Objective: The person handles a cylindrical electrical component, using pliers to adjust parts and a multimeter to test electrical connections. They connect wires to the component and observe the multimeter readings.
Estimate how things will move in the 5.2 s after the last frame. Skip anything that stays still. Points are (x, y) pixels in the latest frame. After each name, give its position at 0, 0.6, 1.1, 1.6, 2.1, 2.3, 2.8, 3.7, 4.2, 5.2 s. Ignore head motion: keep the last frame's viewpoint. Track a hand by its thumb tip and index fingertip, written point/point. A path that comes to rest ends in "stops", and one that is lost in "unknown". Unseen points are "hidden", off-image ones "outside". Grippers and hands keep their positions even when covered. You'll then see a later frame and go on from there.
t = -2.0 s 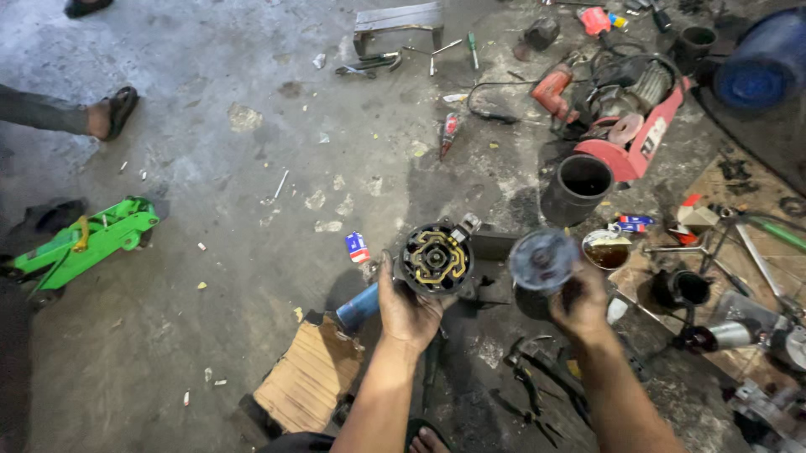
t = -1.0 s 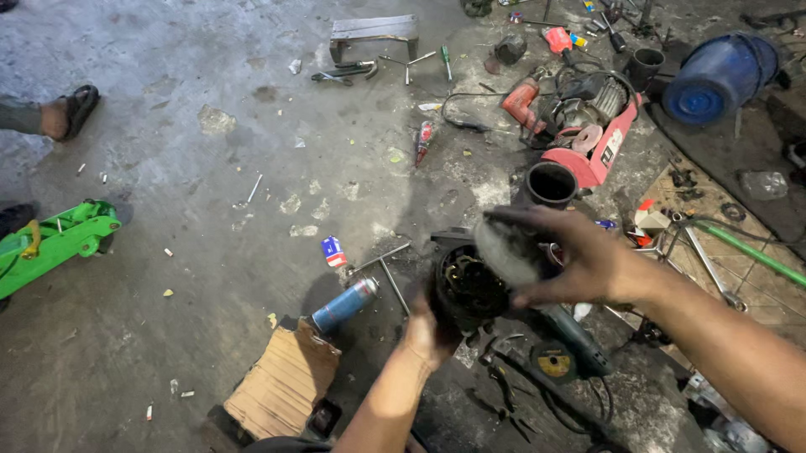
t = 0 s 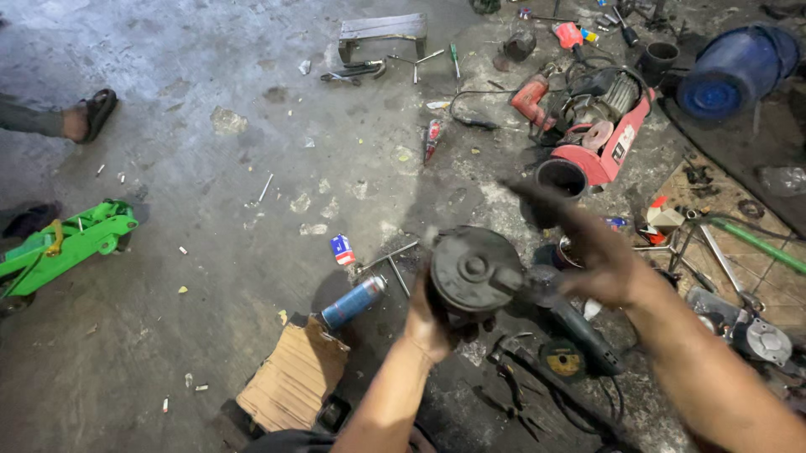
black cylindrical motor housing with connector: (471, 287) (444, 264) (474, 252) (471, 263) (472, 274) (470, 275) (494, 239) (506, 278) (519, 289) (488, 281)
round grey metal motor cover: (476, 268) (439, 247) (467, 233) (464, 246) (464, 260) (463, 262) (484, 224) (488, 254) (504, 266) (478, 260)
left hand: (419, 252)/(482, 253) (386, 247)/(438, 234) (467, 303)/(477, 170) (462, 315)/(489, 203) (465, 335)/(486, 219) (466, 333)/(481, 222) (481, 284)/(477, 219) (517, 296)/(475, 248) (478, 294)/(480, 253) (414, 280)/(446, 256)
right hand: (543, 309)/(519, 189) (441, 310)/(449, 252) (466, 295)/(484, 230) (452, 309)/(457, 250) (459, 320)/(461, 259) (457, 321)/(457, 262) (483, 275)/(505, 213) (577, 257)/(519, 230) (590, 268)/(529, 248) (572, 269)/(512, 244)

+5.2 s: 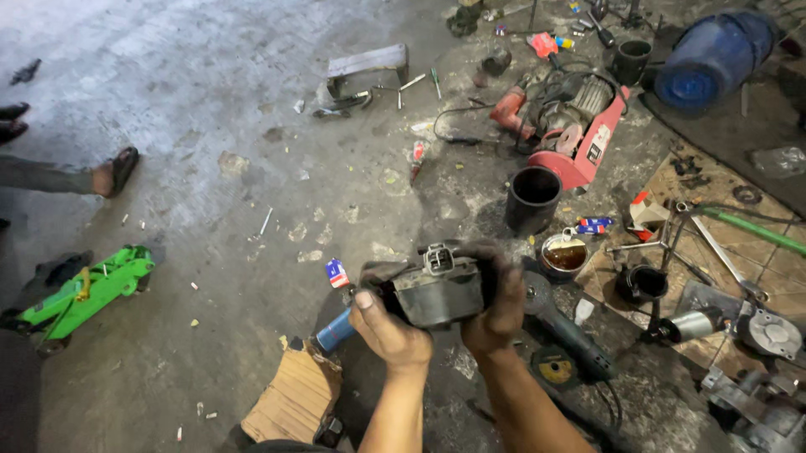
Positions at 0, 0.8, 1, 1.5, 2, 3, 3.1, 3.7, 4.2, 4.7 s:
black cylindrical motor housing with connector: (440, 292) (421, 274) (422, 282) (423, 285) (444, 301) (456, 313) (456, 314) (457, 324) (448, 340) (443, 339)
round grey metal motor cover: (428, 272) hidden hidden hidden (447, 276) (463, 290) (464, 291) (463, 299) (452, 313) (451, 313)
long-nose pliers with yellow-black handles: (502, 424) (502, 424) (488, 407) (497, 320) (555, 293) (536, 341) (539, 344) (558, 349) (565, 362) (551, 369)
left hand: (363, 296)/(400, 271) (352, 263)/(384, 245) (354, 267)/(386, 252) (361, 268)/(392, 253) (386, 265)/(425, 257) (402, 270)/(441, 263) (403, 271)/(442, 265) (408, 286)/(439, 273) (391, 316)/(423, 288) (383, 308)/(423, 285)
right hand: (519, 274)/(465, 254) (496, 343)/(494, 335) (513, 411)/(506, 405) (537, 338)/(536, 324) (644, 322)/(612, 294) (636, 376)/(635, 328) (636, 377)/(636, 331) (636, 378)/(643, 345) (632, 388)/(644, 362) (622, 382)/(619, 342)

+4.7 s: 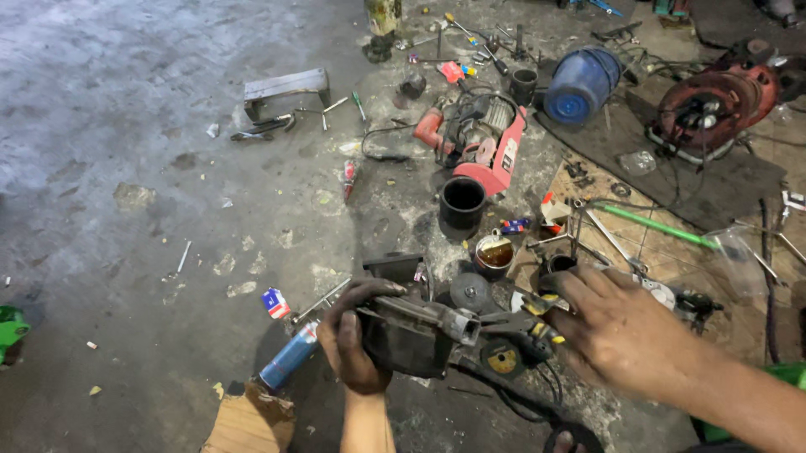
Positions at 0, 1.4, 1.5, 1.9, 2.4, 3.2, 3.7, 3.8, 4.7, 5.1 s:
black cylindrical motor housing with connector: (409, 337) (420, 322) (419, 327) (412, 326) (417, 328) (428, 344) (430, 349) (429, 347) (469, 339) (473, 349)
round grey metal motor cover: (413, 311) hidden hidden (415, 298) (422, 302) (431, 315) (432, 319) (431, 317) (474, 318) (480, 327)
long-nose pliers with yellow-black handles: (526, 322) (536, 321) (538, 323) (542, 316) (539, 328) (552, 334) (552, 333) (549, 332) (574, 316) (584, 326)
left hand: (348, 316)/(382, 289) (372, 299)/(410, 277) (367, 300)/(406, 279) (363, 301)/(401, 280) (372, 305)/(404, 283) (383, 330)/(404, 294) (387, 339)/(399, 298) (386, 341)/(398, 300) (453, 336)/(454, 299) (470, 350)/(467, 309)
right hand: (564, 348)/(556, 314) (571, 346)/(554, 290) (582, 342)/(567, 292) (591, 347)/(581, 309) (588, 363)/(582, 325) (593, 365)/(590, 334) (589, 363)/(595, 340) (584, 363)/(594, 340) (635, 338)/(631, 314) (654, 352)/(659, 331)

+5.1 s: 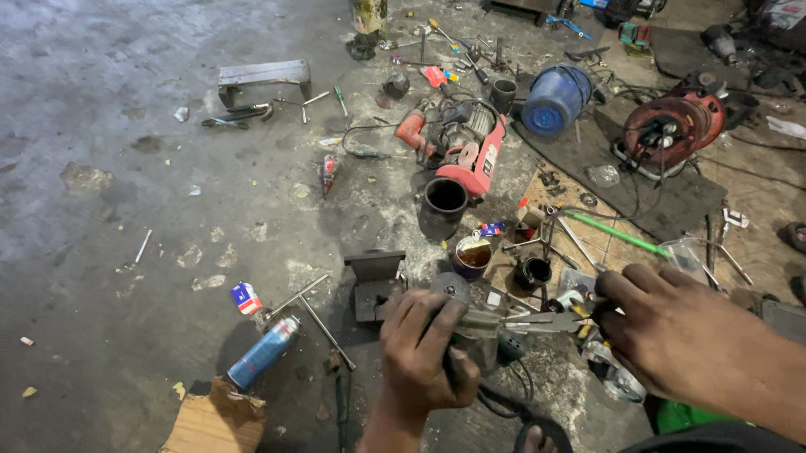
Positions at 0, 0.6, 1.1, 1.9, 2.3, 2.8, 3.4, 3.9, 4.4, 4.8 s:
black cylindrical motor housing with connector: (463, 342) (477, 345) (485, 356) (414, 298) (403, 286) (438, 290) (440, 308) (430, 325) (425, 337) (426, 370)
round grey metal motor cover: (471, 321) (485, 323) (495, 333) hidden hidden hidden (445, 281) (438, 301) (442, 314) (450, 350)
long-nose pliers with yellow-black handles: (563, 323) (576, 328) (580, 338) (565, 266) (457, 247) (489, 251) (559, 296) (561, 312) (575, 331) (596, 355)
left hand: (461, 343)/(459, 303) (468, 348)/(467, 307) (488, 356)/(484, 317) (365, 282)/(399, 265) (357, 279)/(395, 256) (373, 285)/(421, 267) (389, 298)/(408, 262) (394, 319)/(411, 276) (417, 331)/(411, 284) (426, 367)/(411, 306)
right hand: (625, 348)/(629, 329) (645, 361)/(646, 334) (653, 378)/(657, 347) (545, 327)/(537, 283) (433, 331)/(439, 257) (453, 336)/(458, 267) (625, 346)/(593, 298) (646, 357)/(601, 305) (648, 397)/(632, 356) (680, 413)/(648, 375)

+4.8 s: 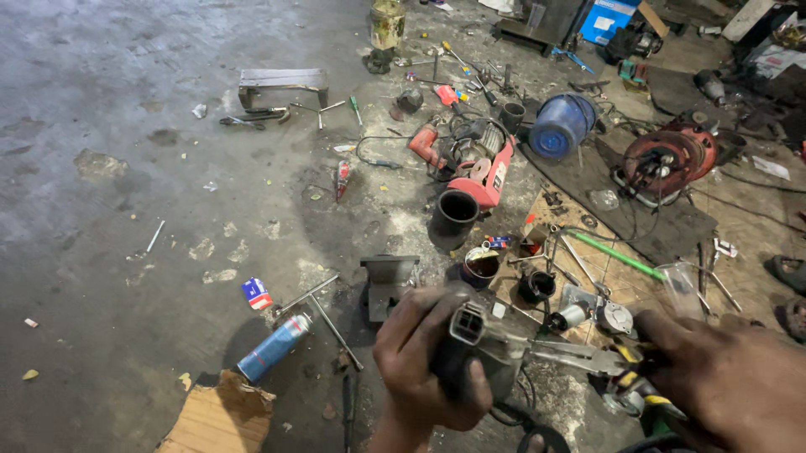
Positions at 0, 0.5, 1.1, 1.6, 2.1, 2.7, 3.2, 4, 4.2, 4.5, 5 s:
black cylindrical motor housing with connector: (472, 355) (471, 344) (471, 341) (479, 349) (490, 356) (486, 339) (448, 323) (460, 326) (462, 327) (469, 327) (457, 319)
round grey metal motor cover: (495, 337) (492, 323) (491, 326) (500, 330) (516, 337) (505, 321) (459, 301) (466, 300) (467, 300) (472, 299) (459, 292)
long-nose pliers with yellow-black handles: (604, 362) (585, 339) (588, 343) (594, 341) (605, 340) (597, 328) (579, 331) (583, 333) (581, 331) (582, 328) (561, 312)
left hand: (473, 352)/(458, 296) (467, 336)/(452, 287) (463, 338)/(456, 290) (474, 345)/(463, 294) (484, 351)/(472, 299) (467, 333)/(458, 298) (380, 298)/(425, 272) (416, 313)/(414, 296) (431, 313)/(422, 308) (417, 322)/(414, 306) (426, 321)/(411, 312)
right hand: (684, 419)/(654, 383) (671, 395)/(656, 357) (661, 392)/(645, 349) (655, 375)/(636, 303) (657, 372)/(625, 288) (643, 362)/(616, 287) (635, 378)/(601, 283) (629, 365)/(605, 286) (640, 356)/(606, 282) (632, 353)/(606, 287) (607, 337)/(590, 282)

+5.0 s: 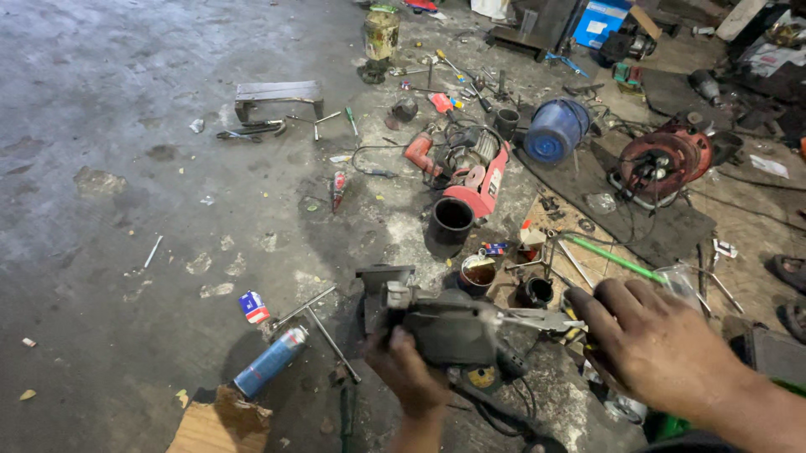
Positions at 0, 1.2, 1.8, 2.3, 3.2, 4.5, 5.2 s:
black cylindrical motor housing with connector: (450, 330) (432, 310) (440, 302) (444, 315) (451, 330) (466, 327) (437, 334)
round grey metal motor cover: (451, 303) (435, 283) (436, 280) (448, 294) (457, 309) (470, 307) (441, 311)
long-nose pliers with yellow-black handles: (554, 321) (486, 294) (476, 293) (556, 295) (556, 314) (567, 308) (555, 338)
left hand: (419, 333)/(403, 324) (381, 316)/(426, 286) (389, 298)/(418, 269) (399, 305)/(410, 279) (417, 315)/(434, 282) (440, 320)/(440, 286) (379, 309)/(415, 285)
right hand: (601, 345)/(582, 290) (471, 347)/(495, 260) (469, 336)/(466, 264) (588, 319)/(575, 280) (634, 336)/(603, 291) (628, 350)/(618, 318) (625, 372)/(602, 333)

